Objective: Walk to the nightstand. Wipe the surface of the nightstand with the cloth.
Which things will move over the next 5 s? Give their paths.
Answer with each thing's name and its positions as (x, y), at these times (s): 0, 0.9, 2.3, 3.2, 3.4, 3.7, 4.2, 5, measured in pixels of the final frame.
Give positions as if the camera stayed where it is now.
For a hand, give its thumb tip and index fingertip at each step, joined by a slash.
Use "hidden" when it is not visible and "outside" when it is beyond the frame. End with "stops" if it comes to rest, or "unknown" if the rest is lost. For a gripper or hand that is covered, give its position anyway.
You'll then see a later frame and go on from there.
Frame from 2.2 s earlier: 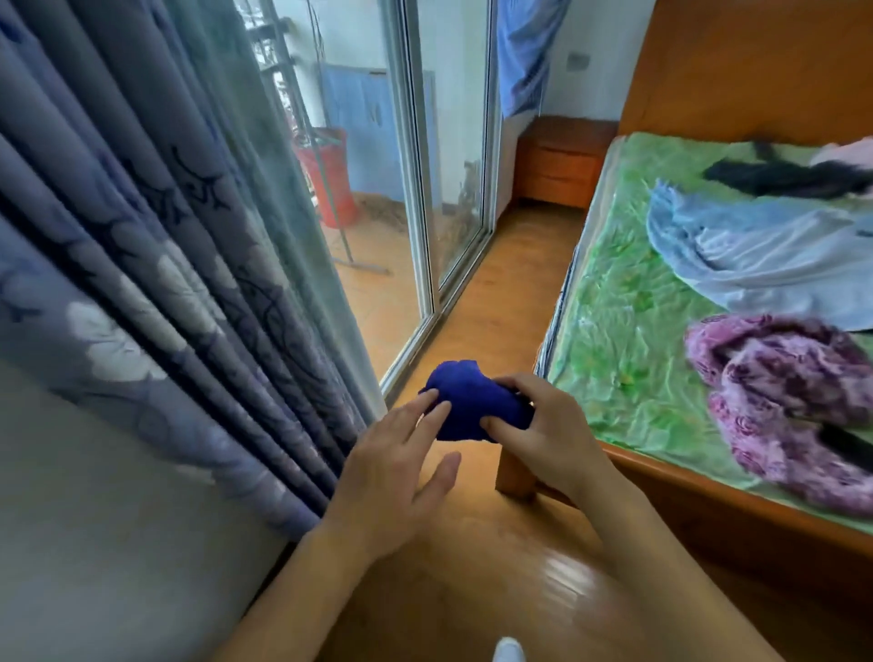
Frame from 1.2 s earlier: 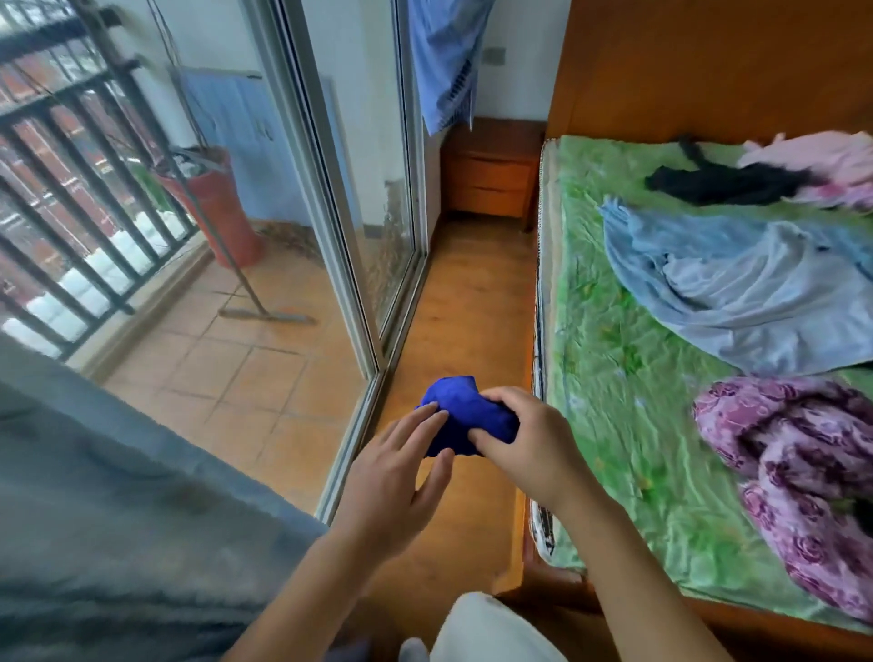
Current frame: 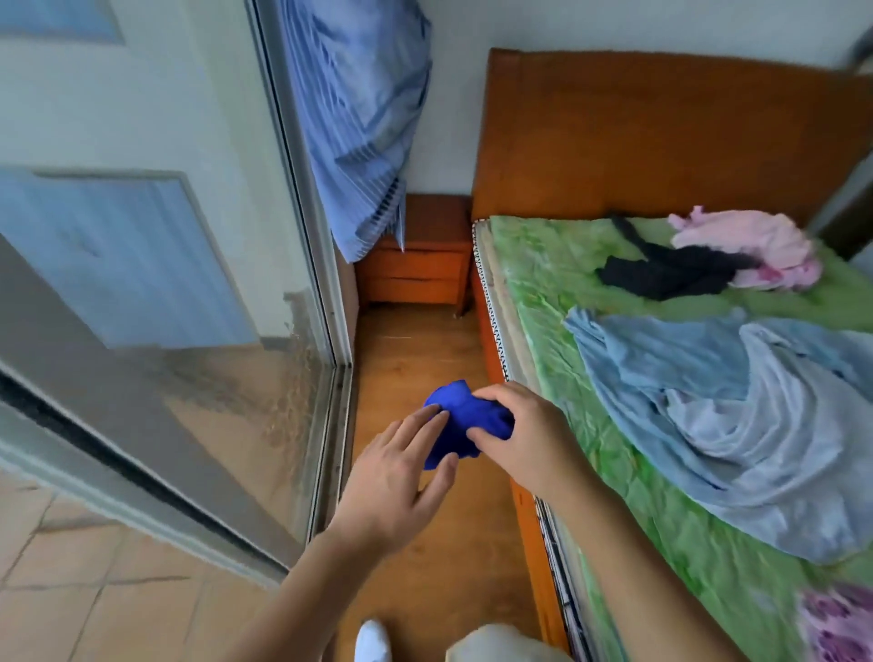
blue cloth: (464, 420) (511, 233) (448, 134) (432, 154) (426, 175) (417, 209) (417, 217) (417, 222)
left hand: (454, 453)/(445, 417) (510, 231)/(500, 228) (449, 134)/(441, 134) (426, 155)/(424, 159) (419, 176)/(417, 181) (408, 212)/(404, 216) (406, 225)/(400, 225) (407, 231)/(400, 230)
right hand: (472, 432)/(472, 395) (515, 239)/(516, 222) (451, 136)/(448, 129) (434, 154)/(437, 151) (428, 174)/(431, 173) (422, 211)/(424, 209) (419, 220)/(423, 217) (420, 226)/(423, 221)

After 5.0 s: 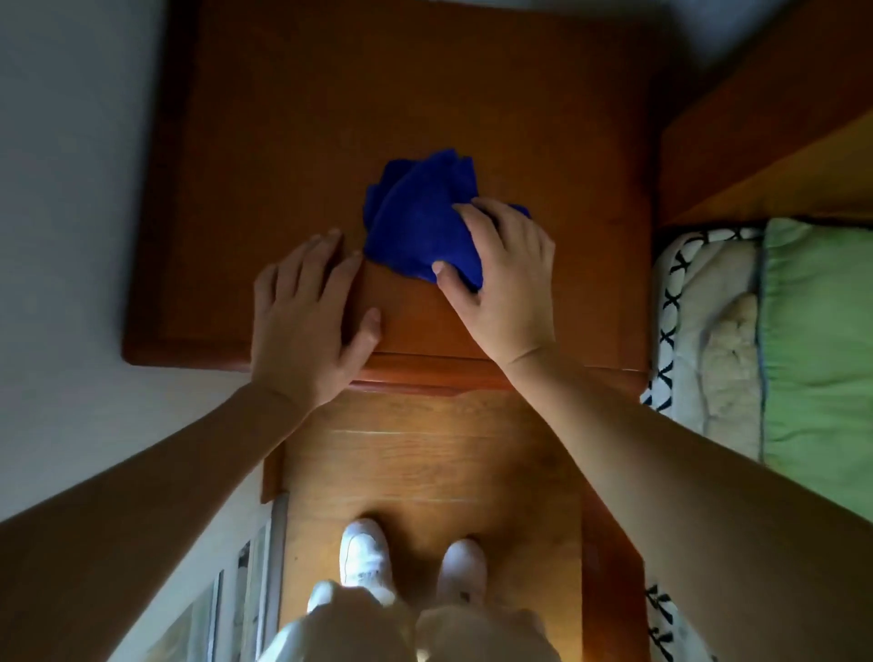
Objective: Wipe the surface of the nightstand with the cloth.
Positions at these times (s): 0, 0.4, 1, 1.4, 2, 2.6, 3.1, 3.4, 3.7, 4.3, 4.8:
blue cloth: (431, 221) (420, 234) (419, 248) (375, 238) (310, 113) (205, 71) outside (197, 81) (252, 38) (220, 116) (204, 58)
left hand: (376, 300)/(352, 258) (374, 314)/(353, 263) (343, 313)/(329, 260) (282, 275)/(269, 234) (261, 265)/(237, 224) stops
right hand: (444, 256)/(463, 213) (436, 265)/(454, 214) (425, 272)/(447, 224) (376, 254)/(357, 198) (292, 131)/(290, 71) (192, 104)/(174, 55) (239, 11)/outside (193, 118)/(169, 77) (236, 67)/(226, 26) (223, 152)/(192, 114) (190, 93)/(182, 55)

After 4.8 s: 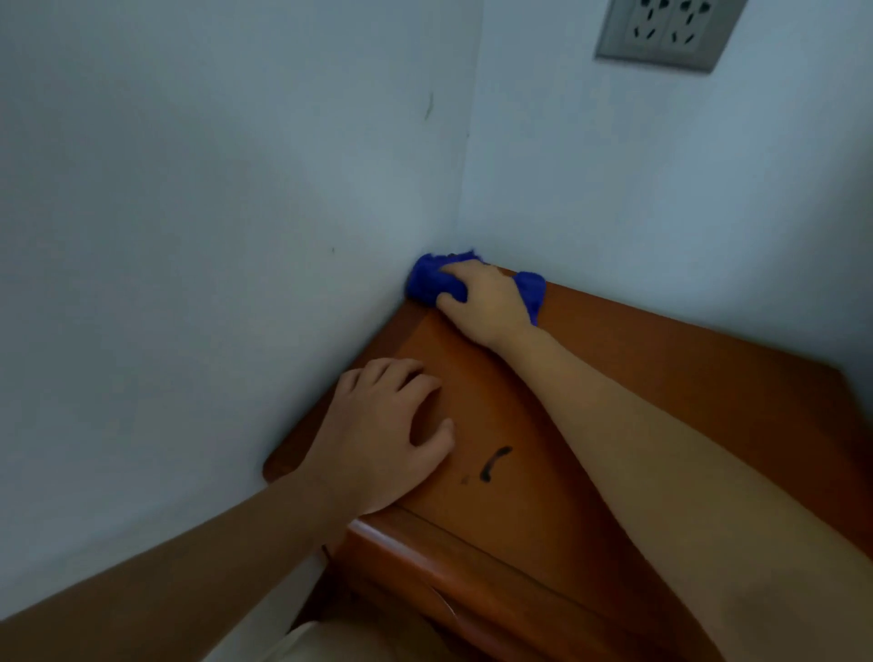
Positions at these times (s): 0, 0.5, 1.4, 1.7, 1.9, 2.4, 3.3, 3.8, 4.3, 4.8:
blue cloth: (460, 283) (554, 287) (543, 288) (517, 348) (542, 327) (553, 336) (582, 374) (633, 314) (649, 336) (644, 355)
right hand: (442, 296)/(442, 279) (541, 293)/(538, 281) (530, 294)/(526, 283) (509, 372)/(498, 337) (531, 348)/(523, 316) (536, 361)/(534, 326) (576, 402)/(564, 360) (615, 325)/(613, 302) (635, 355)/(630, 324) (626, 374)/(622, 340)

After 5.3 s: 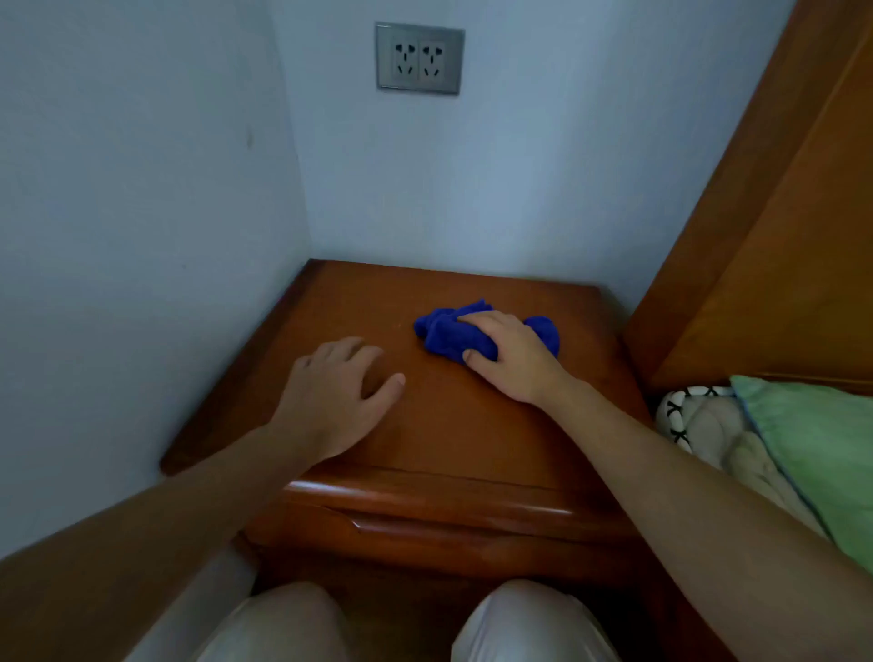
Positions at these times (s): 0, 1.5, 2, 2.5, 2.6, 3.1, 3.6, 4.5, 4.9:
blue cloth: (472, 334) (484, 315) (523, 290) (550, 291) (563, 286) (547, 317) (555, 282) (535, 372) (547, 319)
left hand: (399, 375)/(379, 351) (429, 385)/(417, 369) stops
right hand: (464, 353)/(459, 321) (481, 336)/(472, 307) (508, 304)/(509, 282) (537, 301)/(539, 283) (547, 291)/(553, 288) (533, 329)/(531, 308) (535, 282)/(541, 293) (535, 394)/(520, 365) (532, 328)/(530, 307)

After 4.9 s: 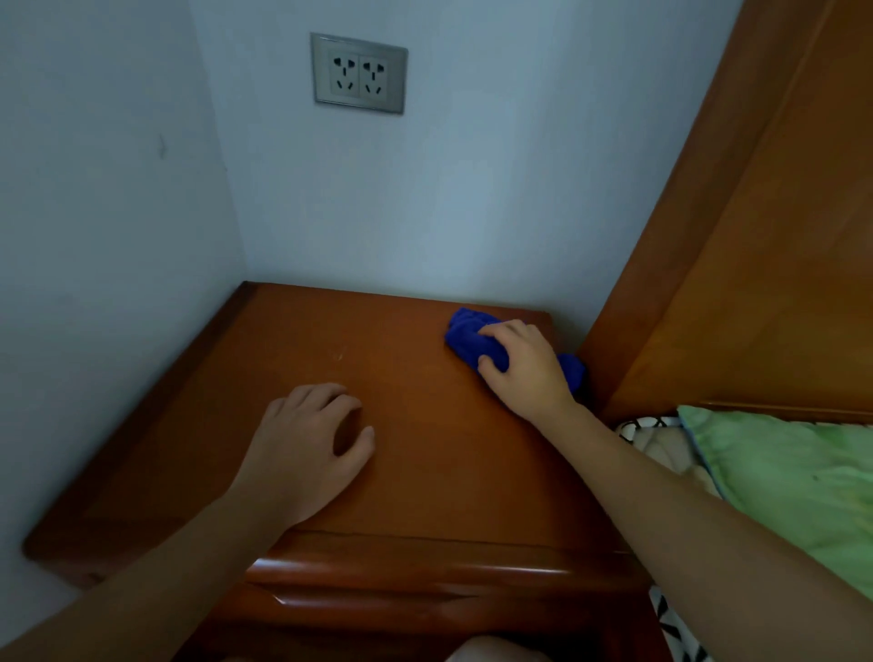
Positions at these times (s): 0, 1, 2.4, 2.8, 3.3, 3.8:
blue cloth: (498, 348) (494, 437) (511, 408) (513, 481) (397, 409) (386, 481)
left hand: (371, 428)/(361, 405) (374, 430)/(359, 403) (373, 432)/(358, 408) (322, 476)/(315, 449) (276, 471)/(271, 446) (274, 468)/(274, 441)
right hand: (483, 358)/(481, 335) (502, 472)/(488, 419) (501, 428)/(505, 386) (497, 505)/(503, 451) (385, 431)/(391, 387) (393, 514)/(380, 457)

